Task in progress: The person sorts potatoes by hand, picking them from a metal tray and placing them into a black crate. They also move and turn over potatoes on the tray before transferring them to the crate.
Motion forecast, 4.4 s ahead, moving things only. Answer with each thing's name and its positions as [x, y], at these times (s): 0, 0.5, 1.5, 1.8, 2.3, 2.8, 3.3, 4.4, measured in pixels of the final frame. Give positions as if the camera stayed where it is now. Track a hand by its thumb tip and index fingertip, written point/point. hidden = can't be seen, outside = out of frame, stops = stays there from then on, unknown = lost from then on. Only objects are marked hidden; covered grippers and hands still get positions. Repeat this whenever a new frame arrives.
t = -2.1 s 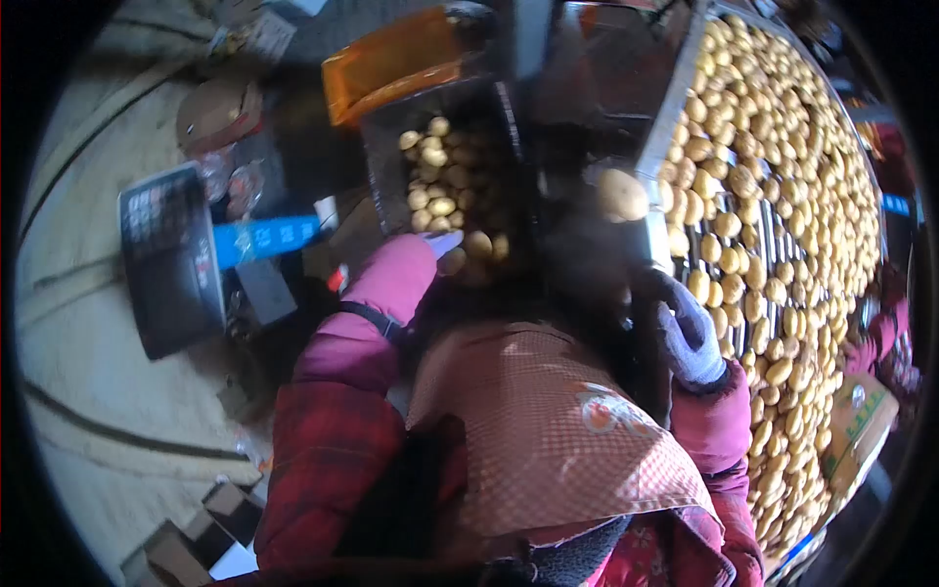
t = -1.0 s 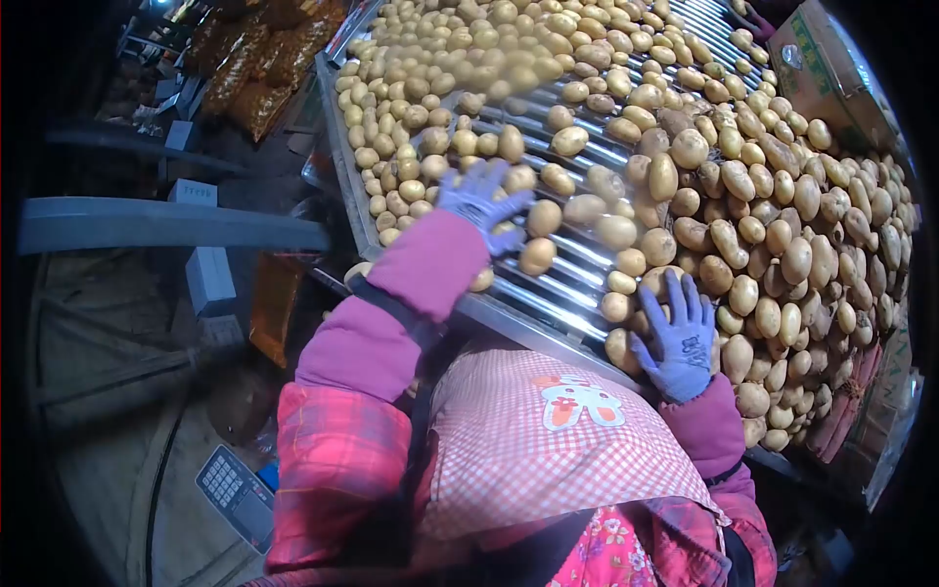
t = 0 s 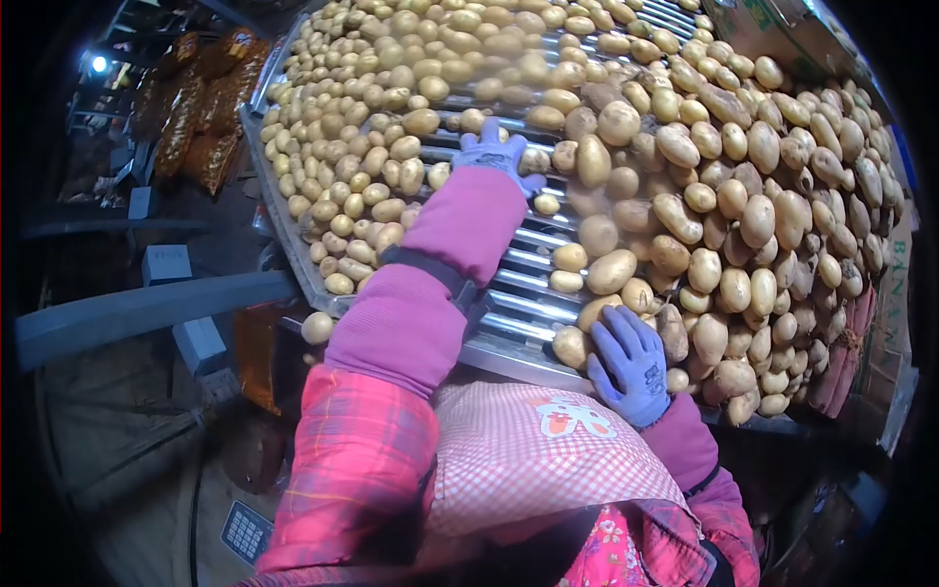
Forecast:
golden oval potato: hidden [421, 274] [421, 274] [417, 248] [489, 217] [416, 307] [375, 349] [401, 346]
left hand: [537, 187]/[518, 144] [298, 271]/[269, 260] [424, 282]/[397, 270] [395, 238]/[424, 233] [500, 224]/[487, 189] [403, 291]/[417, 259] [365, 313]/[387, 298] [391, 307]/[418, 288]
right hand: [597, 360]/[600, 324] [594, 355]/[596, 322] [603, 357]/[603, 329] [602, 368]/[600, 338] [611, 383]/[624, 350] [557, 361]/[590, 311] [589, 301]/[612, 253] [520, 272]/[533, 225]

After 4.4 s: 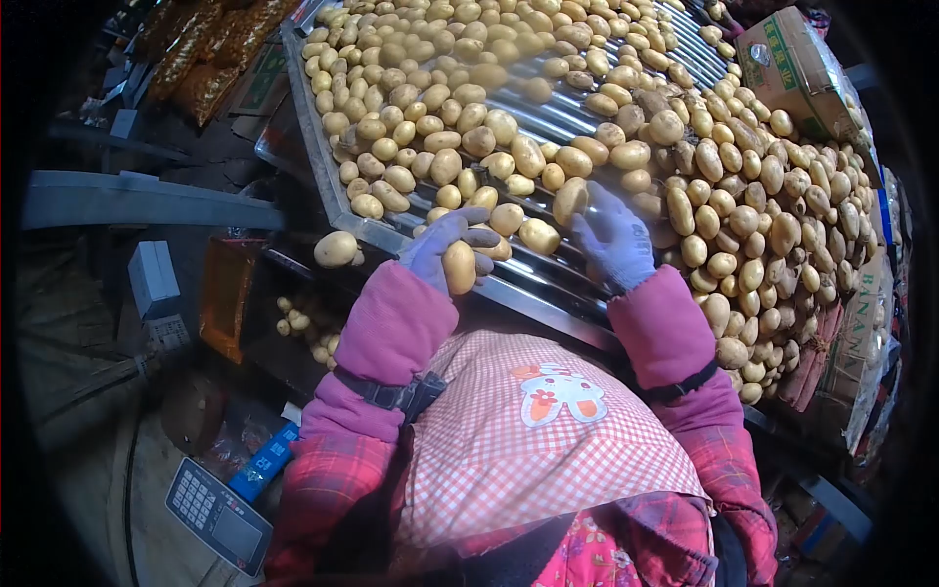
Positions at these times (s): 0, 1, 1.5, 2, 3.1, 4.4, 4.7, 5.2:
golden oval potato: [459, 267] [467, 236] [473, 230] [465, 222] [445, 212] hidden hidden hidden
pale oval potato: hidden hidden hidden [483, 184] [445, 170] hidden hidden hidden
long golden potato: [528, 157] [528, 157] [528, 157] [528, 157] [496, 189] hidden hidden hidden
left hand: [461, 223]/[481, 215] [448, 199]/[477, 198] [425, 186]/[474, 193] [457, 164]/[491, 168] [406, 156]/[458, 139] [509, 254]/[489, 183] [565, 261]/[591, 202] [519, 189]/[517, 136]
right hand: [578, 221]/[593, 185] [556, 219]/[580, 168] [580, 181]/[574, 155] [530, 139]/[534, 124] [500, 130]/[498, 107] [580, 260]/[588, 212] [595, 268]/[597, 230] [615, 269]/[617, 246]

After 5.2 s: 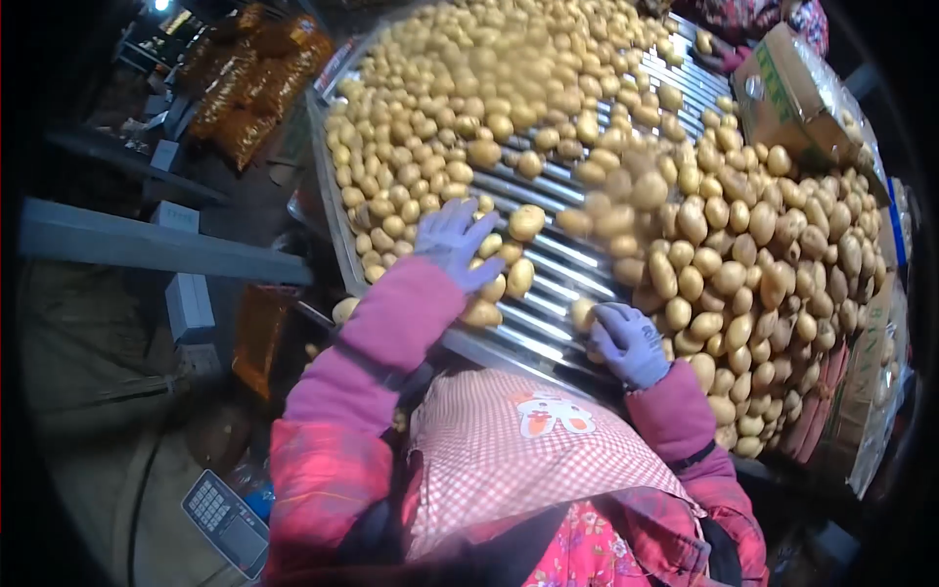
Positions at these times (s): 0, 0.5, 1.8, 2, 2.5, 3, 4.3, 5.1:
large yellow potato: [525, 223] [525, 223] [417, 272] [421, 274] [404, 272] [421, 276] [418, 243] [425, 243]
yellow oval potato: hidden hidden hidden [524, 217] [524, 217] [523, 217] [468, 236] [478, 246]
large dark brown potato: hidden hidden [583, 160] [583, 160] [583, 160] [583, 160] [576, 172] [539, 168]
left hand: [501, 267]/[498, 218] [486, 281]/[496, 243] [422, 261]/[443, 246] [405, 253]/[442, 238] [405, 244]/[443, 236] [418, 264]/[441, 241] [491, 264]/[486, 236] [412, 230]/[447, 210]
right hand: [591, 337]/[596, 314] [533, 310]/[533, 289] [540, 235]/[540, 180] [568, 293]/[556, 247] [573, 343]/[573, 301] [526, 245]/[529, 220] [583, 153]/[584, 134] [549, 144]/[518, 156]

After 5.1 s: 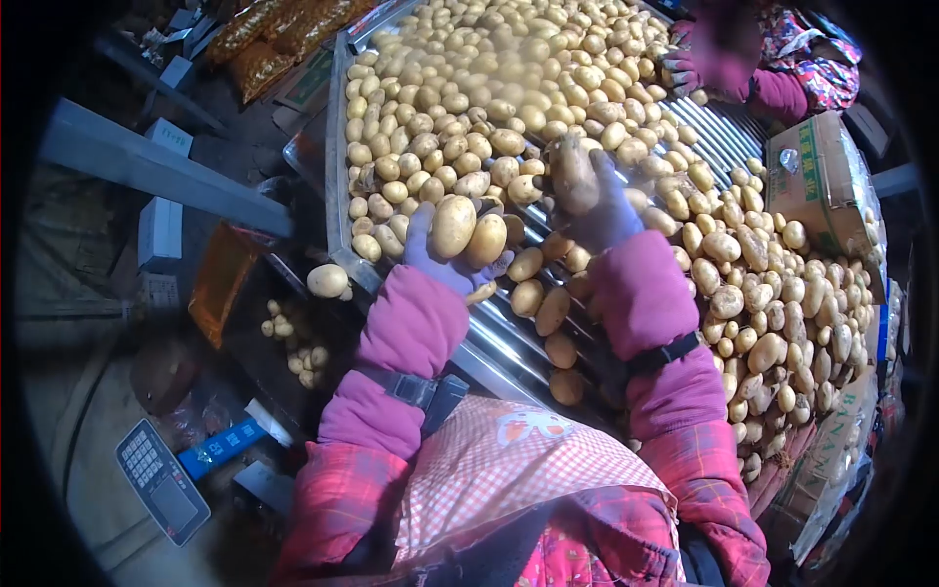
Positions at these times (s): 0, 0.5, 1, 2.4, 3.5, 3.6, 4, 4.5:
large yellow potato: [452, 227] [403, 248] [237, 381] [188, 314] hidden hidden hidden hidden
yellow oval potato: [486, 241] [453, 238] hidden hidden hidden hidden hidden hidden
large dark brown potato: [574, 176] [474, 234] [287, 202] hidden hidden hidden hidden hidden
left hand: [423, 206]/[466, 194] [408, 266]/[401, 232] [206, 385]/[221, 355] [188, 340]/[206, 320] [485, 353]/[487, 336] [496, 338]/[484, 320] [488, 324]/[482, 313] [482, 304]/[475, 275]
right hand: [593, 156]/[554, 158] [510, 219]/[467, 210] [292, 194]/[291, 201] [459, 363]/[464, 333] [548, 358]/[577, 295] [535, 341]/[560, 277] [589, 315]/[600, 269] [560, 341]/[562, 297]

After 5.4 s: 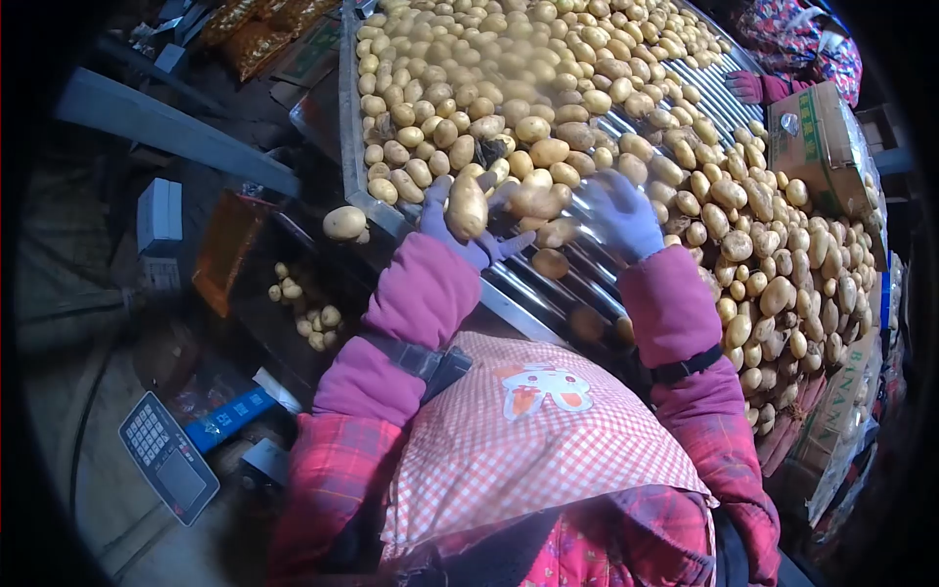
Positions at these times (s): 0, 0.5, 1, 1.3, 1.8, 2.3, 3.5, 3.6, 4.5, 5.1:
long tan potato: [467, 207] [474, 217] [479, 230] [485, 235] [428, 280] [292, 338] hidden hidden hidden hidden
rough brown potato: [531, 203] [518, 223] [524, 243] [523, 247] [470, 295] [317, 322] hidden hidden hidden hidden
long pale potato: hidden hidden [521, 204] [521, 207] [450, 243] [280, 306] [210, 293] [246, 255] hidden hidden
smooth pale potato: hidden hidden hidden hidden hidden hidden hidden hidden [628, 245] [511, 207]
left hand: [446, 180]/[493, 171] [450, 182]/[497, 176] [502, 208]/[520, 186] [503, 212]/[522, 189] [423, 246]/[455, 216] [261, 312]/[297, 301] [210, 289]/[213, 281] [234, 263]/[237, 249] [476, 195]/[503, 195] [487, 174]/[511, 174]
right hand: [580, 192]/[584, 175] [542, 249]/[547, 226] [557, 201]/[551, 183] [556, 204]/[543, 209] [486, 201]/[489, 225] [451, 301]/[451, 250] [464, 294]/[465, 246] [459, 293]/[459, 245] [631, 256]/[641, 227] [584, 191]/[584, 168]

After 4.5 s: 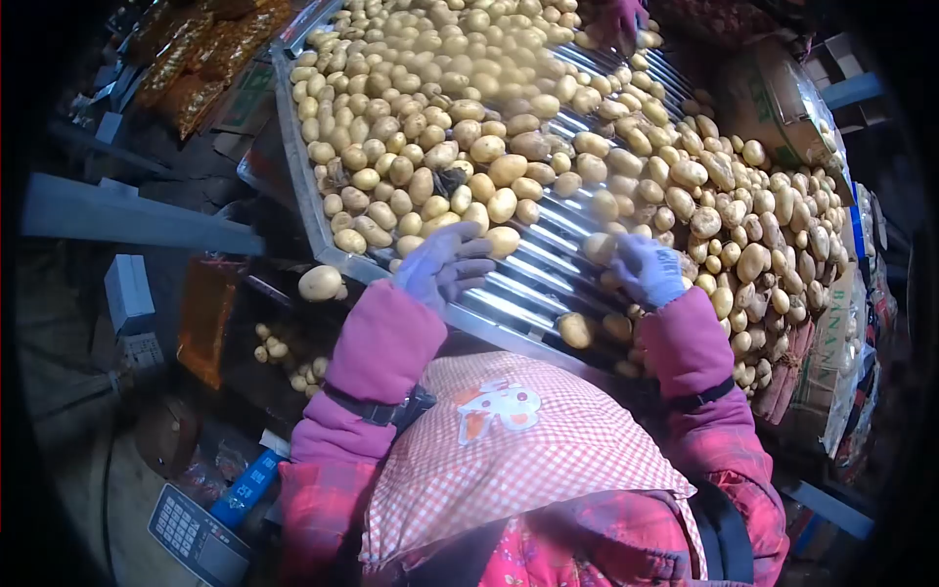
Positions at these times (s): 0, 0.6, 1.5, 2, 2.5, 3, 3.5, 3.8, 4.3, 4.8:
smooth pale potato: [602, 248] [483, 237] [454, 262] [445, 273] [440, 265] [437, 264] [432, 292] [360, 372] [321, 418] hidden
plump yellow potato: [508, 169] [508, 169] [488, 154] [453, 222] [431, 223] [415, 217] [412, 238] [324, 326] [300, 406] hidden
orange-brown oval potato: hidden hidden [521, 228] [521, 228] [516, 221] [459, 228] [454, 262] [353, 358] [315, 402] hidden
left hand: [448, 236]/[474, 227] [454, 209]/[476, 202] [438, 224]/[451, 212] [422, 209]/[460, 208] [397, 207]/[454, 201] [394, 204]/[443, 191] [389, 210]/[448, 204] [303, 311]/[338, 287] [291, 403]/[296, 391] [313, 364]/[329, 375]
right hand: [606, 258]/[611, 227] [552, 207]/[547, 181] [509, 169]/[489, 146] [525, 139]/[513, 118] [498, 194]/[504, 180] [592, 181]/[593, 157] [504, 169]/[492, 175] [397, 266]/[391, 254] [438, 315]/[427, 296] [634, 317]/[645, 293]

